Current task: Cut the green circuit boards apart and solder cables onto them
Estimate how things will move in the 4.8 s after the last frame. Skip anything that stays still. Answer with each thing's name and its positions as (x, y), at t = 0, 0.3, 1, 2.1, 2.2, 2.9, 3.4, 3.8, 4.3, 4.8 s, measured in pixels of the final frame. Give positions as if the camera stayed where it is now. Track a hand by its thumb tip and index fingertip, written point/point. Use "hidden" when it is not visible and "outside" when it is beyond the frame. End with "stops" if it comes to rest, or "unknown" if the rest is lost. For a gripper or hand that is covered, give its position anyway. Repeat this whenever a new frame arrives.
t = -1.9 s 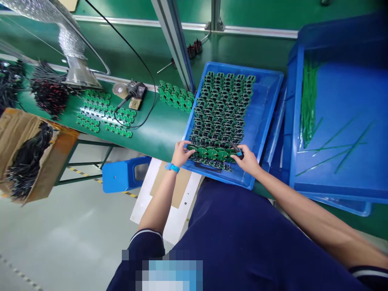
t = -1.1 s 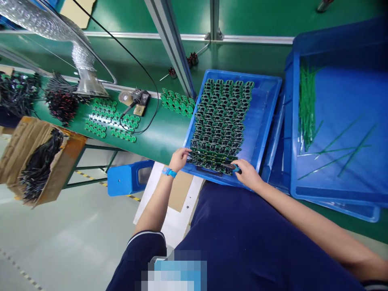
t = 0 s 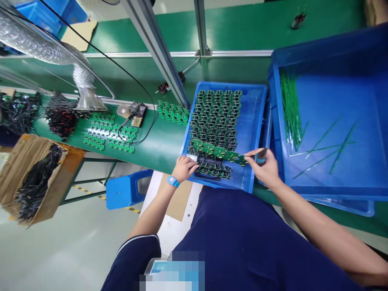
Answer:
blue-handled pliers: (259, 155) (235, 162) (253, 160) (288, 181) (289, 179) (328, 153) outside (377, 184) (381, 173) (372, 173)
single green circuit board strip: (217, 152) (209, 161) (212, 164) hidden hidden hidden hidden hidden hidden hidden
stack of green circuit board panels: hidden hidden (212, 152) (216, 150) (215, 151) (309, 177) (346, 177) (318, 163) (330, 157) (314, 159)
left hand: (198, 167)/(198, 165) (187, 156)/(185, 150) (193, 156)/(192, 155) (211, 154)/(216, 145) (211, 154)/(216, 147) (301, 171)/(307, 163) (327, 153)/(335, 166) (317, 154)/(309, 158) (334, 151)/(318, 149) (312, 143)/(314, 160)
right hand: (247, 157)/(250, 156) (231, 164)/(230, 162) (245, 165)/(246, 162) (286, 184)/(273, 177) (287, 183)/(275, 175) (322, 170)/(291, 153) (375, 181)/(368, 154) (376, 191)/(351, 187) (383, 183)/(358, 179) (382, 177)/(356, 190)

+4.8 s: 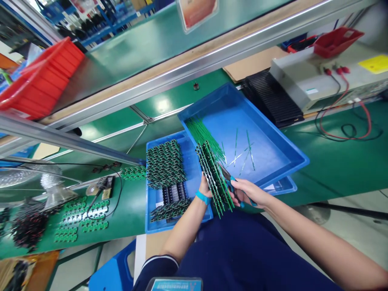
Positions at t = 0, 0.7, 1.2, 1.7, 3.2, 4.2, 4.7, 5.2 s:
blue-handled pliers: (230, 179) (242, 179) (245, 173) (243, 175) (236, 166) (238, 184) (237, 186) (236, 176)
stack of green circuit board panels: (214, 178) (214, 164) (214, 167) (220, 168) (219, 174) (214, 169) (213, 171) (214, 168)
left hand: (206, 169)/(218, 177) (209, 161)/(212, 162) (206, 160)/(215, 166) (216, 165)/(217, 163) (215, 168)/(215, 167) (204, 163)/(214, 165) (202, 162)/(215, 168) (207, 163)/(212, 162)
right hand: (231, 181)/(231, 193) (243, 184)/(239, 186) (245, 177)/(245, 182) (242, 180)/(239, 181) (234, 171)/(234, 176) (239, 190)/(239, 193) (238, 190)/(239, 199) (236, 180)/(239, 187)

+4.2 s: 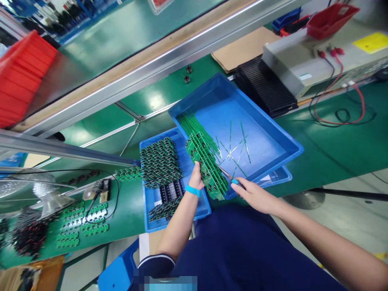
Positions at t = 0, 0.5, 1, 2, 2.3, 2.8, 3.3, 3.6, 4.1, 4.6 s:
blue-handled pliers: (232, 179) (230, 181) (230, 171) (240, 157) (243, 160) (233, 168) (242, 156) (235, 164) (235, 163) (241, 167)
stack of green circuit board panels: (207, 166) (207, 168) (207, 164) (208, 166) (211, 166) (214, 164) (213, 164) (215, 162) (215, 162) (220, 149)
left hand: (197, 160)/(208, 161) (195, 160)/(209, 165) (200, 160)/(206, 158) (199, 159)/(209, 160) (208, 159)/(210, 157) (211, 158)/(211, 155) (208, 155)/(215, 155) (214, 155)/(212, 152) (216, 155)/(213, 151) unknown
right hand: (233, 185)/(233, 188) (231, 186)/(233, 195) (230, 175)/(234, 182) (240, 161)/(239, 167) (241, 165)/(243, 164) (233, 172)/(233, 176) (239, 159)/(241, 165) (234, 168)/(238, 176) (234, 168)/(238, 175) (238, 163)/(235, 172)

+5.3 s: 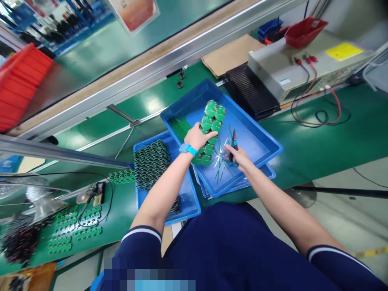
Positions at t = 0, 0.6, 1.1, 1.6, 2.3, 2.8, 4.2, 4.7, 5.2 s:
blue-handled pliers: (234, 145) (210, 154) (156, 186) (163, 186) (169, 185) (175, 182) (180, 184) (162, 174) (162, 175)
stack of green circuit board panels: (209, 133) (197, 172) (153, 201) (159, 198) (161, 198) (162, 197) (158, 198) stops
left hand: (218, 135)/(205, 128) (189, 164)/(187, 161) (149, 196)/(150, 200) (123, 212)/(125, 211) (145, 196)/(146, 198) (146, 198)/(146, 199) (141, 197)/(135, 192) (149, 192)/(143, 179) (143, 194)/(139, 183)
right hand: (225, 145)/(227, 148) (202, 165)/(205, 161) (157, 193)/(159, 191) (163, 193)/(165, 188) (170, 191)/(172, 187) (173, 189)/(176, 185) (176, 190)/(179, 188) (163, 181)/(161, 172) (161, 180)/(162, 174)

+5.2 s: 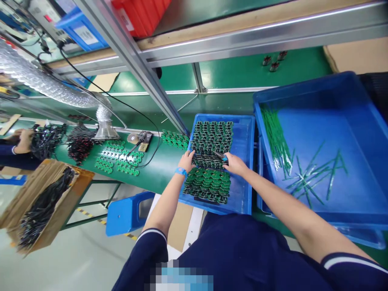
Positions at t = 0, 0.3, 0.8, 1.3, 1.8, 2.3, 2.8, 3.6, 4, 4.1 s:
blue-handled pliers: (223, 158) (223, 157) (260, 161) (314, 193) (318, 173) (331, 184) (372, 225) (368, 216) (379, 193) (370, 206)
stack of green circuit board panels: (209, 161) (208, 161) (228, 154) (276, 170) (272, 173) (276, 176) (270, 173) (305, 184) (299, 181) (303, 180)
left hand: (195, 165)/(195, 152) (193, 163)/(195, 154) (205, 161)/(209, 151) (242, 167)/(252, 163) (247, 169)/(251, 165) (267, 174)/(274, 172) (259, 164)/(275, 171) (302, 171)/(311, 179) (291, 165)/(308, 176) (289, 162)/(312, 173)
right hand: (221, 163)/(222, 158) (221, 161)/(222, 156) (260, 166)/(256, 156) (305, 197)/(312, 191) (306, 172)/(302, 175) (309, 191)/(315, 186) (359, 220)/(344, 219) (380, 230)/(352, 225) (369, 200)/(360, 194) (379, 217)/(360, 199)

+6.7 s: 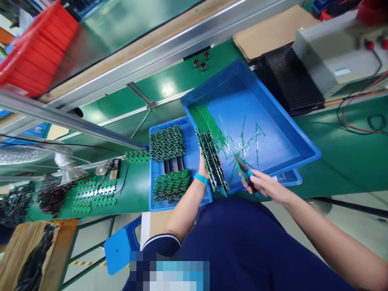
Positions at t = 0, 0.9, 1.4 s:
blue-handled pliers: (247, 173) (236, 167) (231, 174)
stack of green circuit board panels: hidden (214, 155) (215, 165)
right hand: (248, 174)/(243, 178) (239, 173)/(237, 166) (234, 180)/(235, 186)

